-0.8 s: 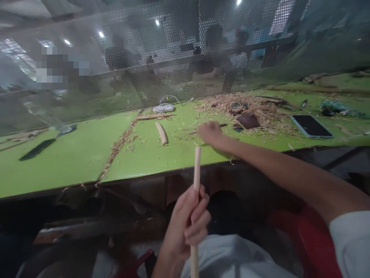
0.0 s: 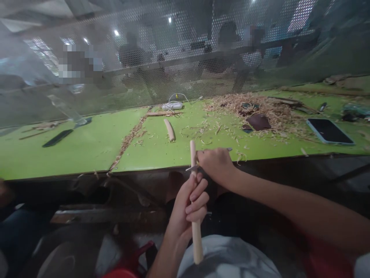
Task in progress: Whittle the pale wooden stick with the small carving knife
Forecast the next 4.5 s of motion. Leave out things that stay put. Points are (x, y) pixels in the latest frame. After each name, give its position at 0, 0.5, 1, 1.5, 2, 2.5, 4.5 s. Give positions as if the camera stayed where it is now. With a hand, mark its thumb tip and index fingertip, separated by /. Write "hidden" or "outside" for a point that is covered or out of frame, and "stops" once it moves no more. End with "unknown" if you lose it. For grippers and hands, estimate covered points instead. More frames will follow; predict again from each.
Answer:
long pale wooden stick: (195, 201) (201, 208) (200, 209) (203, 210) (200, 208) (203, 221) (188, 210)
small metal carving knife: (198, 168) (203, 137) (207, 168) (205, 178) (201, 173) (218, 123) (229, 231)
left hand: (195, 176)/(199, 181) (201, 182)/(204, 188) (200, 183)/(203, 190) (204, 186)/(207, 196) (203, 185)/(204, 194) (206, 195)/(211, 202) (195, 209)/(186, 204)
right hand: (204, 155)/(202, 159) (208, 136)/(207, 138) (211, 160)/(211, 165) (210, 172)/(210, 178) (204, 159)/(203, 162) (218, 120)/(223, 130) (203, 241)/(212, 244)

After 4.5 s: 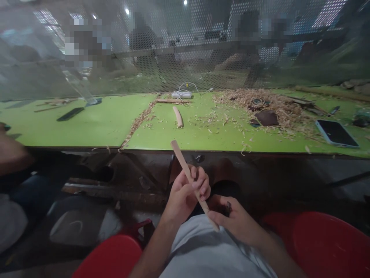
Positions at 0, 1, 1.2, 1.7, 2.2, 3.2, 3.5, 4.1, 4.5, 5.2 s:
long pale wooden stick: (194, 185) (214, 179) (226, 181) (208, 178) (202, 165) (202, 163) (201, 166) (197, 164) (203, 175) (197, 167)
small metal carving knife: (228, 207) (267, 171) (260, 164) (255, 142) (208, 171) (203, 171) (203, 161) (199, 147) (230, 112) (199, 169)
left hand: (203, 182)/(194, 178) (180, 179)/(184, 177) (209, 201)/(209, 199) (216, 192)/(212, 200) (215, 182)/(208, 189) (215, 176)/(204, 183) (214, 175)/(206, 182) (210, 176)/(202, 181) (214, 188)/(211, 193) (208, 176)/(198, 187)
right hand: (205, 212)/(211, 217) (241, 170)/(243, 177) (237, 163)/(239, 167) (237, 137)/(240, 148) (218, 158)/(216, 164) (210, 160)/(207, 162) (212, 149)/(209, 153) (208, 139)/(207, 141) (233, 115)/(232, 116) (206, 160)/(204, 163)

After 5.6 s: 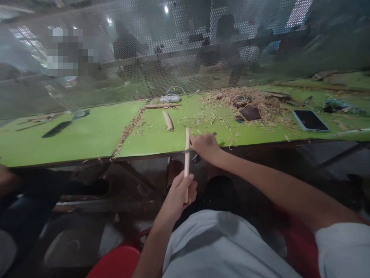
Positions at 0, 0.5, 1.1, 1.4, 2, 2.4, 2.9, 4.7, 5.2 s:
long pale wooden stick: (187, 165) (191, 174) (159, 164) (152, 176) (186, 193) (178, 186) (180, 182) (178, 175) (180, 177)
small metal carving knife: (191, 150) (206, 119) (207, 146) (208, 171) (197, 142) (194, 150) (182, 167) (179, 158) (191, 136)
left hand: (196, 173)/(189, 183) (200, 185)/(195, 196) (187, 171)/(187, 178) (191, 176)/(185, 170) (194, 190)/(198, 191) (182, 180)/(181, 193) (186, 172)/(183, 185) (190, 167)/(181, 180) (192, 168)/(182, 180)
right hand: (195, 142)/(194, 143) (213, 119)/(210, 123) (190, 175)/(190, 177) (192, 170)/(192, 173) (187, 145)/(193, 152) (195, 146)/(195, 153) (188, 155)/(189, 159) (185, 148)/(185, 151) unknown

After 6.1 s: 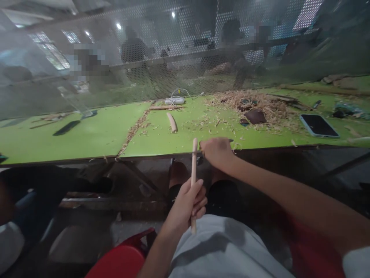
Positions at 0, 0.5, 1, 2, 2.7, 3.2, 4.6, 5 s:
long pale wooden stick: (193, 185) (189, 182) (192, 188) (195, 194) (187, 186) (201, 199) (180, 181) (178, 189)
small metal carving knife: (200, 151) (193, 151) (215, 121) (208, 123) (192, 148) (207, 122) hidden (203, 112)
left hand: (205, 178)/(196, 189) (201, 172)/(191, 184) (205, 181)/(195, 193) (207, 185)/(197, 195) (198, 175)/(189, 187) (212, 188)/(200, 198) (186, 171)/(181, 182) (187, 184)/(179, 197)
right hand: (208, 145)/(207, 148) (197, 141)/(196, 145) (218, 123)/(218, 125) (214, 124)/(213, 125) (197, 140)/(196, 143) (212, 123)/(210, 125) unknown

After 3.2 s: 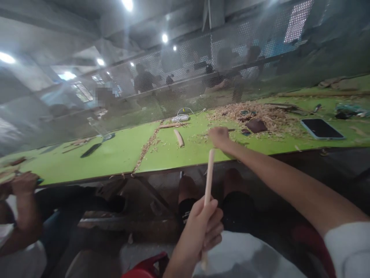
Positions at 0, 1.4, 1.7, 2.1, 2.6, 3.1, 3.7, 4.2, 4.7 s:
long pale wooden stick: (206, 206) (187, 191) (186, 198) (191, 195) (190, 194) (201, 210) (198, 203) (197, 199) (207, 207)
small metal carving knife: (209, 135) hidden (204, 126) (198, 167) (195, 162) (202, 142) (202, 170) (200, 172) hidden
left hand: (215, 194)/(207, 207) (192, 182)/(188, 192) (193, 192)/(187, 205) (197, 188)/(194, 200) (197, 185)/(193, 196) (203, 198)/(200, 210) (207, 193)/(201, 207) (207, 189)/(201, 204) (218, 197)/(209, 208)

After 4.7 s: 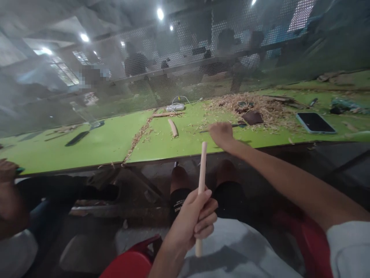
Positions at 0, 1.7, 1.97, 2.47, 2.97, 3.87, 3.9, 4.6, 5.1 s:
long pale wooden stick: (201, 198) (196, 188) (193, 187) (189, 185) (201, 195) (190, 188) (190, 188) (182, 180) (176, 179)
small metal carving knife: hidden hidden (198, 177) (192, 168) (209, 128) (196, 178) (194, 179) (186, 167) (178, 166)
left hand: (212, 188)/(202, 199) (206, 181)/(202, 190) (204, 179)/(199, 189) (201, 178)/(194, 188) (208, 187)/(202, 199) (199, 182)/(196, 192) (199, 182)/(196, 191) (193, 173)/(187, 180) (188, 171)/(182, 178)

